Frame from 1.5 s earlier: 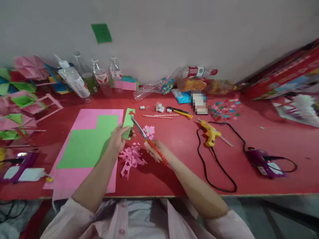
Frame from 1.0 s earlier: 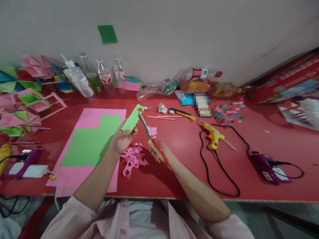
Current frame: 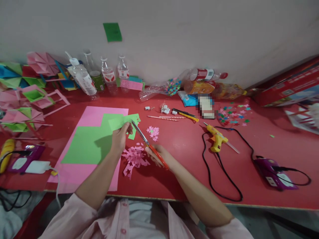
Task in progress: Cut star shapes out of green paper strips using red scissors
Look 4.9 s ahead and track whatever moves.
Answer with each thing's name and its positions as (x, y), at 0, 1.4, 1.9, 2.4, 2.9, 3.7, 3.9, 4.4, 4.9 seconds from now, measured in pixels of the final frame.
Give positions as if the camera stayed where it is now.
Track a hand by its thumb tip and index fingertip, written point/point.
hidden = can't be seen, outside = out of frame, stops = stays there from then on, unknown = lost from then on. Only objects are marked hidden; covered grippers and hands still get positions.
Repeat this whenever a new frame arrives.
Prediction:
green paper strip with star cutouts: (125, 121) (126, 122) (126, 121) (126, 121) (129, 122) stops
left hand: (129, 122)/(131, 127) (130, 124)/(131, 131) (130, 124)/(130, 131) (130, 123)/(130, 130) (130, 124)/(131, 130) stops

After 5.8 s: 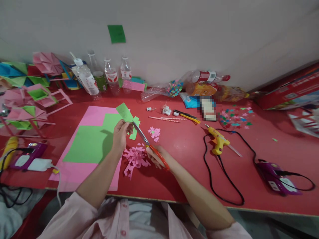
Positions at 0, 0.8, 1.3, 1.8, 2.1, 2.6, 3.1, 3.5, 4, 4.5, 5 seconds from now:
green paper strip with star cutouts: (126, 114) (129, 114) (129, 115) (130, 115) (131, 115) (132, 115) (133, 115) (133, 116) (133, 115) (133, 115) (131, 119)
left hand: (129, 122)/(127, 126) (131, 123)/(130, 128) (131, 124)/(130, 129) (131, 124)/(130, 129) (132, 124)/(131, 129) (132, 124)/(131, 129) (131, 123)/(130, 128) (131, 122)/(129, 130) (131, 122)/(129, 130) (131, 123)/(130, 129) (133, 125)/(132, 130)
right hand: (143, 146)/(148, 154) (146, 148)/(152, 157) (146, 148)/(152, 157) (148, 148)/(153, 158) (149, 147)/(153, 157) (148, 146)/(154, 157) (147, 146)/(154, 157) stops

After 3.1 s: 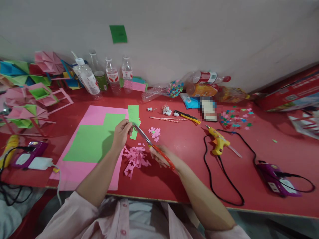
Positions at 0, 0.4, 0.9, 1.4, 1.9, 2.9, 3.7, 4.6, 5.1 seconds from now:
green paper strip with star cutouts: (134, 115) (134, 115) (134, 115) (134, 115) (132, 119) (132, 120) (132, 120) (136, 115) (139, 121)

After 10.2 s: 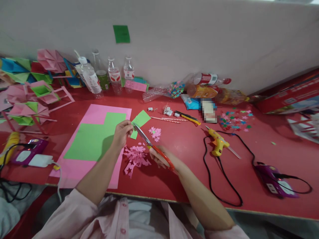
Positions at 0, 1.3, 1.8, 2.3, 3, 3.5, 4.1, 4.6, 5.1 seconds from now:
red-handled scissors: (152, 144) (151, 143) (151, 143) (151, 143) (152, 142) (150, 138) (153, 143) stops
green paper strip with star cutouts: (141, 119) (139, 115) (140, 116) (142, 120) (140, 125) (136, 123) stops
left hand: (133, 126)/(130, 129) (136, 124)/(133, 129) (135, 124)/(133, 128) (134, 122)/(133, 127) (133, 120)/(132, 124) (129, 118)/(128, 120) (131, 120)/(130, 123) (132, 123)/(131, 125) (133, 122)/(132, 126)
right hand: (148, 147)/(152, 157) (147, 146)/(151, 157) (147, 145)/(152, 155) (147, 146)/(152, 157) (147, 145)/(153, 154) (144, 141)/(151, 149) (148, 149)/(156, 155) (147, 147)/(152, 155) (147, 144)/(151, 156)

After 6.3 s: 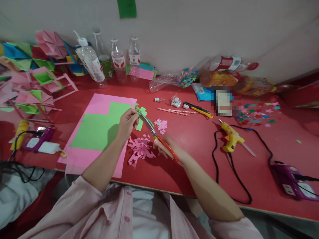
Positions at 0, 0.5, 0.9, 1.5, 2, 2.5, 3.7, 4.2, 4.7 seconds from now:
red-handled scissors: (157, 135) (157, 134) (157, 134) (158, 135) (158, 135) (157, 134) (157, 135) (157, 136) (168, 128)
green paper strip with star cutouts: (142, 115) (142, 115) (142, 115) (142, 113) (142, 113) (145, 117) (150, 116) stops
right hand: (151, 138)/(155, 147) (152, 139)/(157, 148) (153, 137)/(157, 147) (152, 137)/(159, 147) (152, 137)/(159, 147) (154, 137)/(157, 148) (149, 137)/(154, 146) (148, 137)/(154, 146) (158, 130)/(162, 136)

